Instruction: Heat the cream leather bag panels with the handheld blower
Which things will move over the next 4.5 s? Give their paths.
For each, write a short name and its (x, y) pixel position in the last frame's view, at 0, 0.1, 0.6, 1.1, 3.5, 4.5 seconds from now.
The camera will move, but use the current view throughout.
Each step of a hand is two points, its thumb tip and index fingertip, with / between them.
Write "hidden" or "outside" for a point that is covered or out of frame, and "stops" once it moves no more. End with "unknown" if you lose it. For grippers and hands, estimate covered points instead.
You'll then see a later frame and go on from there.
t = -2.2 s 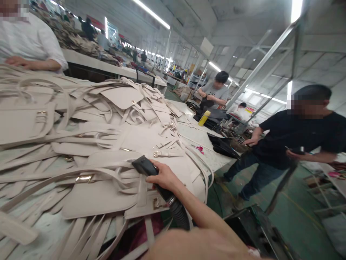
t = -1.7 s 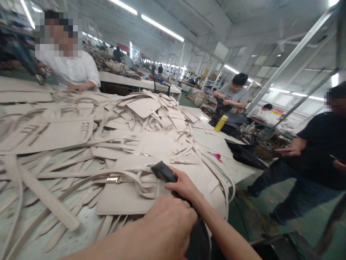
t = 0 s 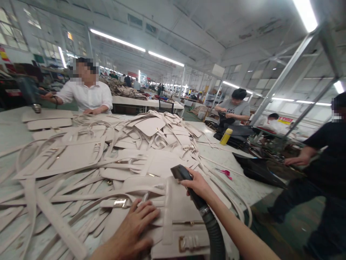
black handheld blower with hose: (189, 185) (194, 199) (182, 248) (179, 226) (210, 242) outside
cream leather bag panel with straps: (161, 220) (161, 220) (161, 220) (162, 213) (164, 221) (164, 221)
left hand: (149, 237)/(160, 213) (147, 246)/(160, 212) (147, 235)/(162, 206) (149, 216)/(158, 213) (199, 237)/(201, 204) (139, 241)/(155, 219)
right hand: (182, 183)/(180, 170) (189, 201)/(183, 182) outside/(173, 247) (186, 249)/(174, 213) unknown

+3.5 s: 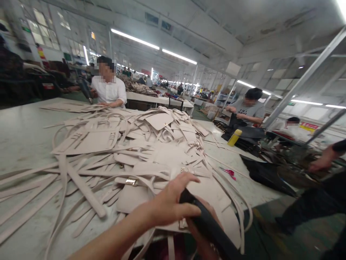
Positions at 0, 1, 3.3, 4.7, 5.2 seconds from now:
black handheld blower with hose: (201, 217) (169, 237) (231, 223) (229, 231) (231, 226)
cream leather bag panel with straps: (165, 199) (165, 199) (178, 191) (178, 178) (182, 178)
left hand: (193, 212)/(197, 187) (143, 214)/(157, 200) (170, 188)/(168, 190) (198, 202)/(200, 207) (199, 202)/(197, 204)

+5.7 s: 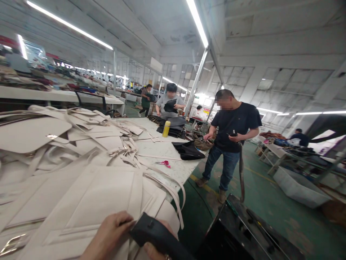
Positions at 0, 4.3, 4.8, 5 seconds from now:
black handheld blower with hose: (158, 238) (124, 215) outside outside
cream leather bag panel with straps: (84, 233) outside outside outside
left hand: (133, 223)/(132, 232) outside outside outside
right hand: (148, 244)/(151, 223) (108, 215)/(112, 206) outside outside

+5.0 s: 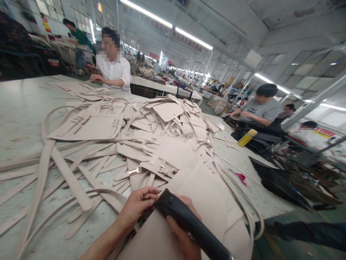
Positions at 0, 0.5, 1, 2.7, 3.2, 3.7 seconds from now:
black handheld blower with hose: (187, 218) (191, 220) (210, 233) hidden hidden (219, 212)
cream leather bag panel with straps: (176, 225) (177, 226) (180, 221) (79, 120) stops
cream leather bag panel with straps: (158, 155) (158, 155) (158, 155) (157, 161) (162, 172) (157, 182)
left hand: (159, 201)/(159, 194) (161, 200)/(162, 183) (170, 194)/(171, 198) (145, 176)/(142, 173) (155, 187)/(149, 186) (150, 206)/(146, 197)
right hand: (169, 212)/(174, 198) (173, 213)/(180, 198) (193, 223)/(200, 208) unknown

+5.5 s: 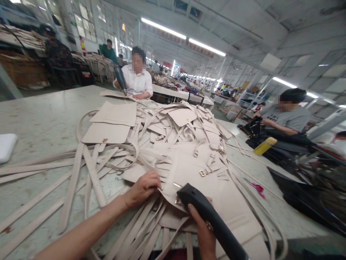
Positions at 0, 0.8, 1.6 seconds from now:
black handheld blower with hose: hidden (187, 217) (179, 217)

